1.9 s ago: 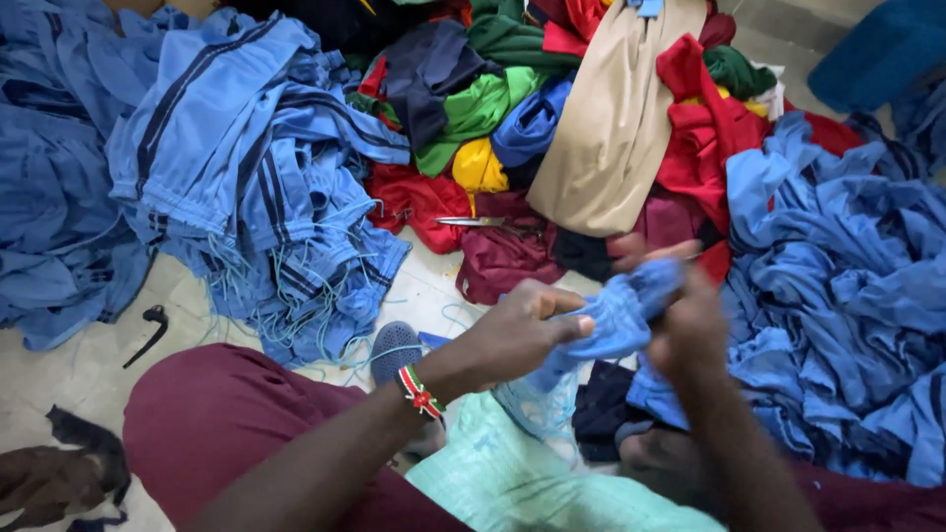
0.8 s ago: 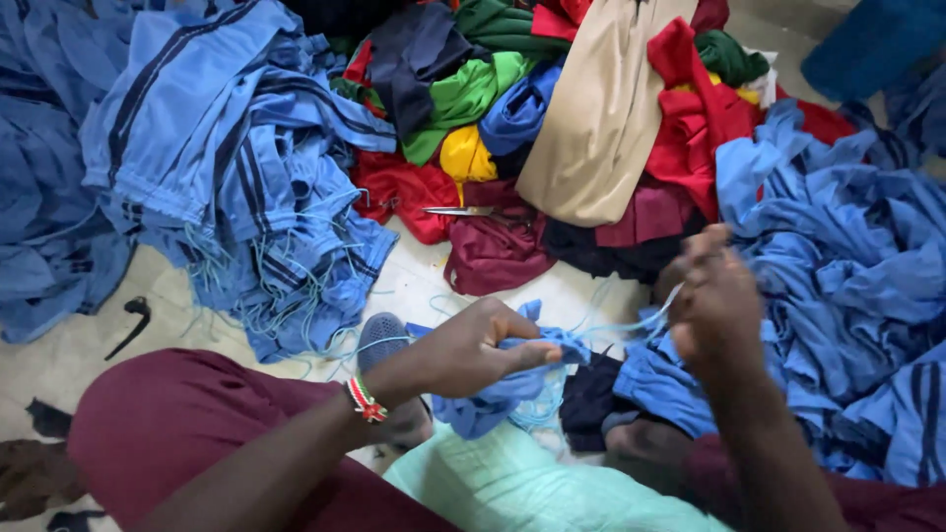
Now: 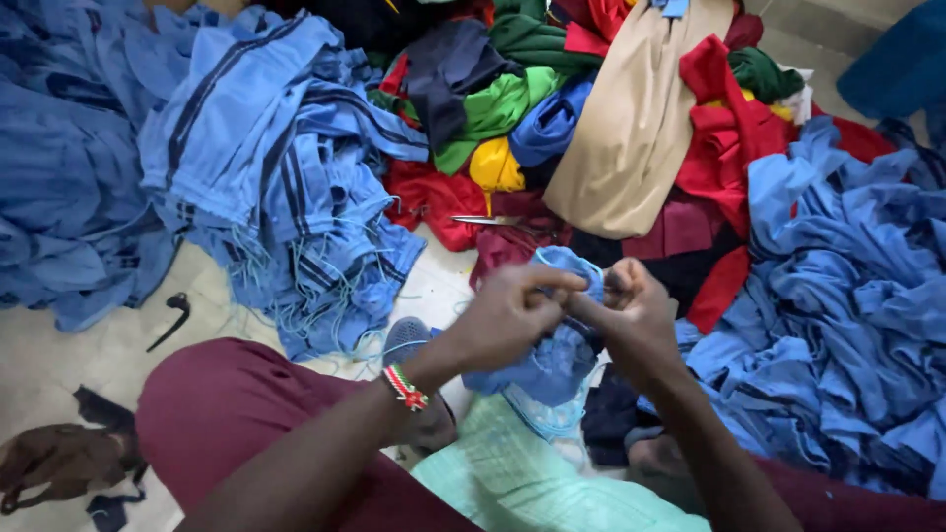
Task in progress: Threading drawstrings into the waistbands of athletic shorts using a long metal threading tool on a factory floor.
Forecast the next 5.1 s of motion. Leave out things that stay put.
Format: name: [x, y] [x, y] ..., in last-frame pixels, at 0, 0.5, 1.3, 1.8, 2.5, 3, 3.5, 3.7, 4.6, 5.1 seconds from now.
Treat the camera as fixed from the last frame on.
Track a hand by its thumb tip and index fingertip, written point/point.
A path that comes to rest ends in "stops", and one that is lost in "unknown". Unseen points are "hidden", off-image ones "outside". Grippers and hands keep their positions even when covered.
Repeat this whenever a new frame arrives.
light blue shorts with navy stripes: [547, 355] [575, 343] [571, 338] [549, 367] [571, 343] [552, 324] [555, 327] [549, 321] [555, 343] [555, 343]
metal scissors: [513, 222] [513, 222] [513, 222] [513, 222] [513, 222] [506, 229] [542, 234] [566, 351] [490, 234] [531, 244]
light blue drawstring cord: [554, 414] [574, 293] [536, 411] [536, 411] [513, 386] [501, 351] [497, 362] [480, 354] [494, 391] [519, 366]
left hand: [548, 307]/[572, 297] [557, 299]/[557, 291] [552, 277]/[530, 284] [460, 239]/[459, 241] [533, 315]/[540, 330] [494, 327]/[500, 332] [486, 369]/[492, 373] [477, 364]/[483, 372] [556, 411]/[557, 423] [546, 294]/[544, 299]
right hand: [561, 300]/[615, 298] [657, 288]/[674, 269] [617, 301]/[631, 274] [610, 494]/[632, 480] [598, 275]/[605, 278] [545, 265]/[542, 247] [587, 279]/[583, 251] [607, 373]/[614, 358] [529, 266]/[531, 240] [545, 358]/[534, 357]

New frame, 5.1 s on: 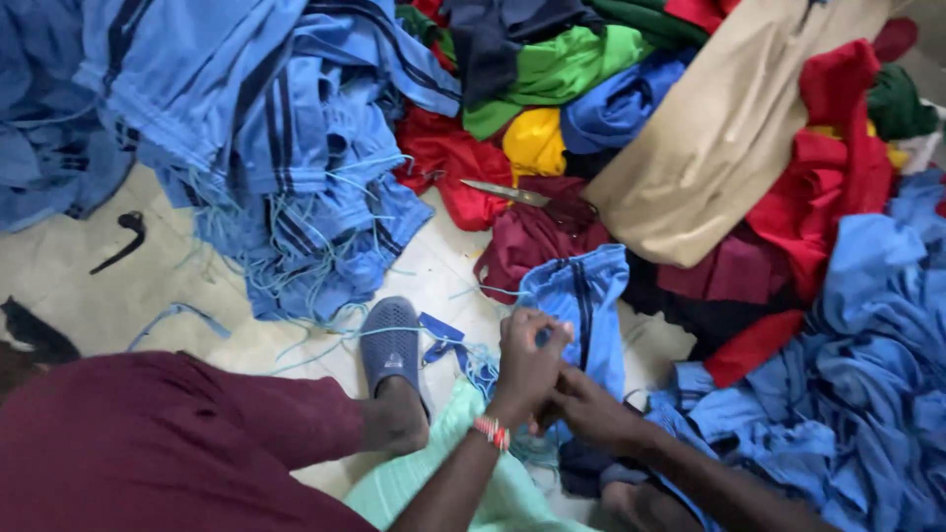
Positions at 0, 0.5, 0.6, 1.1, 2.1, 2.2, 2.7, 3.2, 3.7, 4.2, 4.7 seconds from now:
light blue shorts with navy stripes: [584, 318] [591, 316] [616, 193] outside hidden hidden hidden hidden hidden hidden hidden
long metal threading tool: hidden hidden hidden hidden outside outside [660, 527] outside outside outside outside
light blue drawstring cord: [510, 399] [533, 457] [530, 458] outside outside outside outside outside outside outside outside
left hand: [562, 323]/[557, 324] [587, 207]/[575, 199] [579, 38]/[543, 21] [127, 16]/[133, 38] outside outside [678, 492]/[705, 487] [686, 513]/[709, 503] outside outside outside
right hand: [542, 392]/[528, 386] [592, 495]/[573, 520] [598, 486]/[582, 516] [638, 475]/[660, 473] [797, 501]/[729, 484] [792, 491]/[757, 483] [776, 520]/[763, 484] outside/[775, 520] outside/[731, 516] outside/[724, 528] outside/[733, 515]

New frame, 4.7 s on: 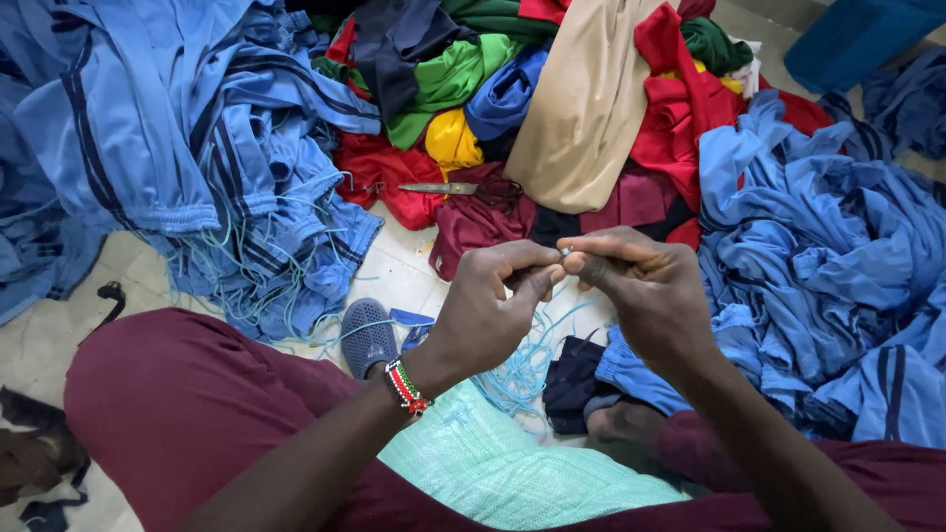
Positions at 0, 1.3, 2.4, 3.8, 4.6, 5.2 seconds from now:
light blue shorts with navy stripes: hidden hidden [703, 359] [607, 300] [569, 338] [528, 344]
long metal threading tool: [541, 303] [524, 284] hidden [679, 133] [690, 157] [576, 288]
light blue drawstring cord: [520, 372] [524, 365] [571, 326] [517, 392] hidden hidden
left hand: [555, 270]/[572, 261] [540, 288]/[552, 277] [740, 354]/[721, 341] [569, 279]/[550, 255] [534, 307]/[611, 264] [521, 332]/[602, 258]
right hand: [564, 267]/[567, 246] [661, 217]/[659, 208] [576, 415]/[587, 428] [677, 232]/[709, 214] [694, 222]/[716, 237] [603, 285]/[622, 327]

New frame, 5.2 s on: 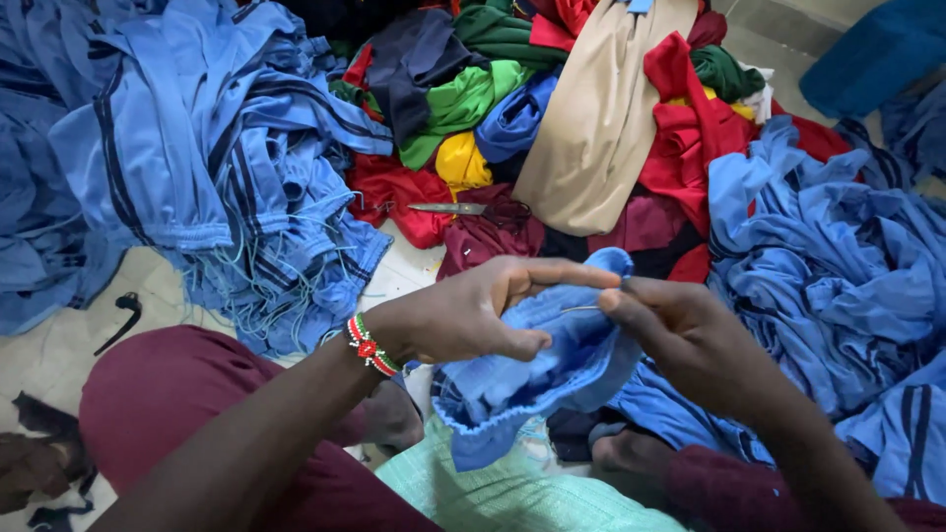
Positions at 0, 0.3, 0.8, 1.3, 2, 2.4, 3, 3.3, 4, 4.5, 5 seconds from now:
light blue shorts with navy stripes: [540, 362] [536, 380] [582, 323] [550, 355] [572, 347] [571, 363] [549, 321] [563, 321] [546, 343] [577, 327] [574, 331]
light blue drawstring cord: hidden [536, 443] [518, 416] [510, 417] [499, 419] [493, 414] [540, 394] [511, 415] stops
left hand: [532, 350]/[611, 280] [554, 364]/[604, 286] [512, 269]/[543, 248] [571, 278]/[572, 275] [522, 288]/[552, 272] [584, 307]/[574, 308] [571, 283]/[566, 278] [552, 270]/[561, 256] [570, 281]/[566, 287] [573, 296]/[579, 291] [580, 291]/[582, 304]
right hand: [615, 307]/[633, 349] [577, 337]/[609, 332] [608, 275]/[618, 285] [564, 295]/[568, 292] [598, 266]/[604, 272] [635, 236]/[578, 282] [591, 297]/[609, 281] [583, 262]/[592, 236] [564, 283]/[575, 250] [621, 267]/[629, 281] [667, 267]/[613, 281]

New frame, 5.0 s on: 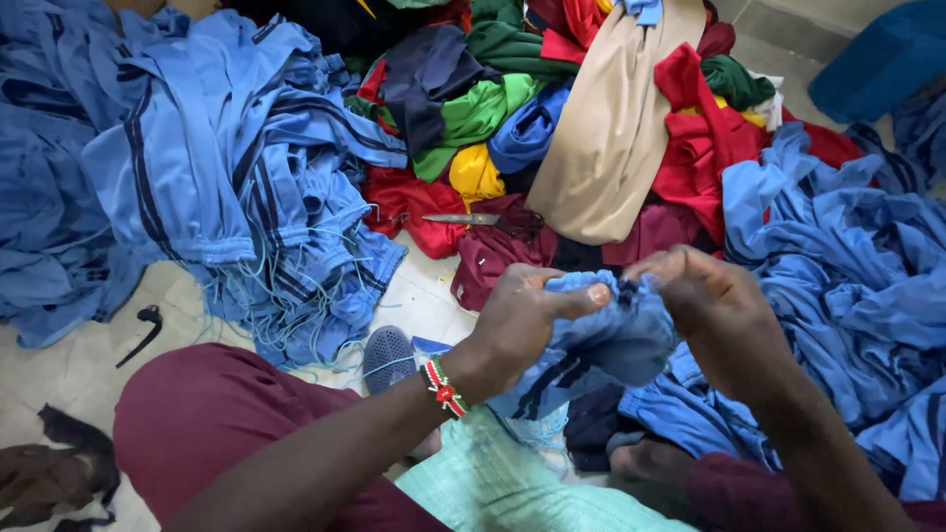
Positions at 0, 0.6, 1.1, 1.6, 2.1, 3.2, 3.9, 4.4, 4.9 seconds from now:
light blue shorts with navy stripes: [594, 340] [608, 309] [587, 347] [585, 314] [577, 324] [596, 305] [582, 318] [592, 318] [592, 330]
left hand: [601, 300]/[602, 313] [570, 278]/[552, 331] [569, 292]/[573, 287] [541, 290]/[570, 269] [522, 299]/[564, 274] [583, 270]/[568, 324] [567, 275]/[573, 258] [524, 282]/[563, 248] [597, 300]/[602, 285]
right hand: [687, 275]/[632, 289] [702, 289]/[716, 238] [630, 276]/[628, 279] [648, 266]/[654, 277] [618, 269]/[636, 264] [669, 297]/[692, 297] [636, 283]/[652, 272] [641, 266]/[647, 262] [577, 303]/[591, 276]

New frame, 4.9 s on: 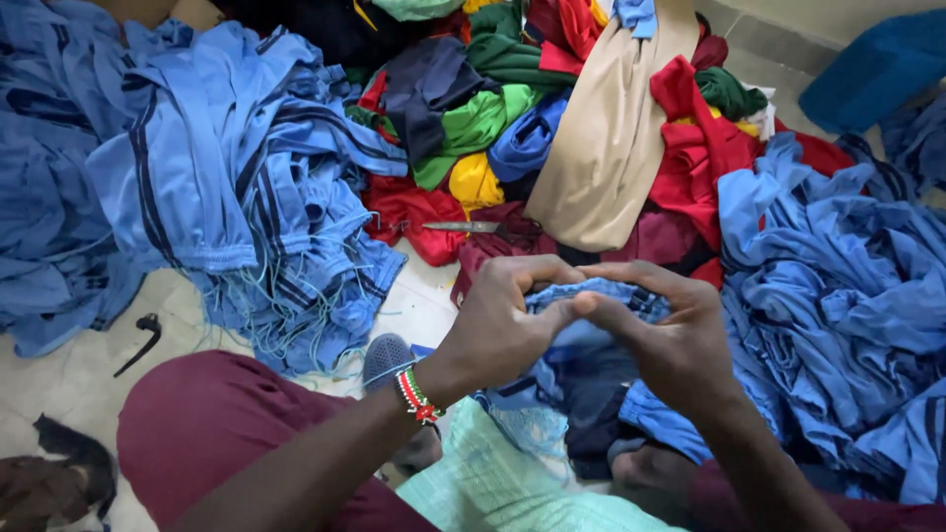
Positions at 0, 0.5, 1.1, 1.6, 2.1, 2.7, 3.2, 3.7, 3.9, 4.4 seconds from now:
light blue shorts with navy stripes: [584, 332] [580, 360] [547, 356] [558, 343] [602, 312] [568, 382] [561, 382] [529, 345] [524, 329] [551, 352]
long metal threading tool: hidden hidden [530, 280] hidden hidden [645, 293] [681, 299] [710, 304] hidden hidden
light blue drawstring cord: [529, 426] [518, 433] [537, 443] [526, 426] [531, 417] [622, 313] [633, 331] [591, 411] [556, 390] [567, 304]
left hand: [588, 303]/[592, 288] [573, 297]/[585, 299] [548, 285]/[548, 271] [545, 244]/[565, 266] [612, 307]/[598, 264] [599, 332]/[582, 369] [593, 364]/[562, 391] [530, 312]/[519, 336] [553, 328]/[553, 328] [546, 306]/[534, 304]
right hand: [568, 307]/[581, 279] [610, 285]/[610, 288] [587, 295]/[564, 297] [592, 263]/[575, 269] [696, 247]/[634, 244] [685, 243]/[661, 269] [675, 277]/[663, 291] [777, 257]/[767, 275] [628, 277]/[629, 296] [616, 303]/[636, 305]

